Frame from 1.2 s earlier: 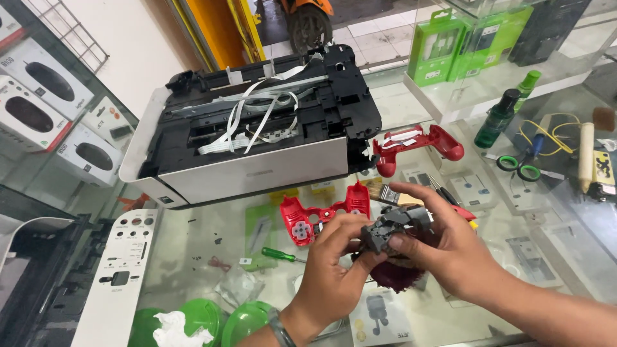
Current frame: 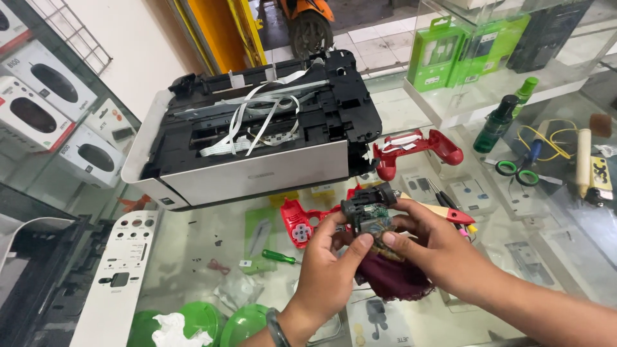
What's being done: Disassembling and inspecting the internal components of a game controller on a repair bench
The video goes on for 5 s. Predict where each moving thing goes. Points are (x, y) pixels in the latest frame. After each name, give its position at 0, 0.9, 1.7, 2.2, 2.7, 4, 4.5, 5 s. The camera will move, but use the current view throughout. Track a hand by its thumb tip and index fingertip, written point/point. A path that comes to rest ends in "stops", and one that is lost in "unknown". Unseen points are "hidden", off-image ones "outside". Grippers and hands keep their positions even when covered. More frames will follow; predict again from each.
game controller internal assembly: (371, 214) (366, 237) (356, 243) (381, 262) (377, 258) (377, 217) (374, 223) (370, 223)
maroon and tan cloth: (393, 273) (389, 256) (400, 225) (421, 246) (417, 241) (410, 243) (419, 223) (420, 233)
left hand: (367, 236)/(364, 214) (361, 243)/(356, 228) (354, 253)/(338, 242) (371, 282)/(366, 266) (366, 270)/(368, 262) (345, 216)/(357, 217) (354, 221)/(359, 218) (347, 218)/(352, 215)
right hand: (388, 236)/(382, 207) (386, 251)/(377, 203) (408, 226)/(376, 214) (425, 203)/(381, 199) (404, 235)/(379, 202) (405, 204)/(395, 200) (400, 214)/(395, 184) (389, 237)/(381, 175)

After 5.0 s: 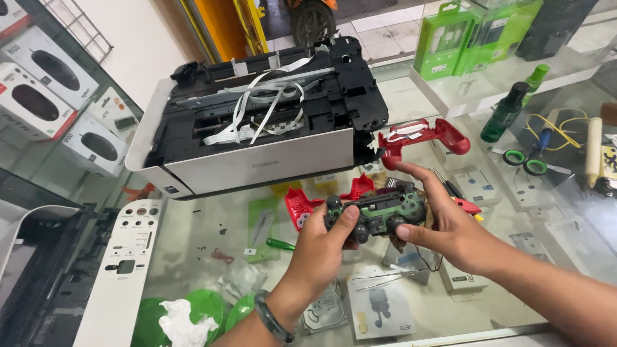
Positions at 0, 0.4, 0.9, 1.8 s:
game controller internal assembly: (376, 212) (375, 212) (374, 211) (345, 182)
maroon and tan cloth: (427, 222) (426, 218) (420, 224) (408, 203)
left hand: (353, 206)/(358, 205) (352, 206)/(359, 202) (349, 206)/(357, 204) (311, 193)/(332, 189)
right hand: (396, 226)/(388, 163) (401, 219)/(393, 164) (414, 195)/(395, 173) (411, 221)/(405, 218)

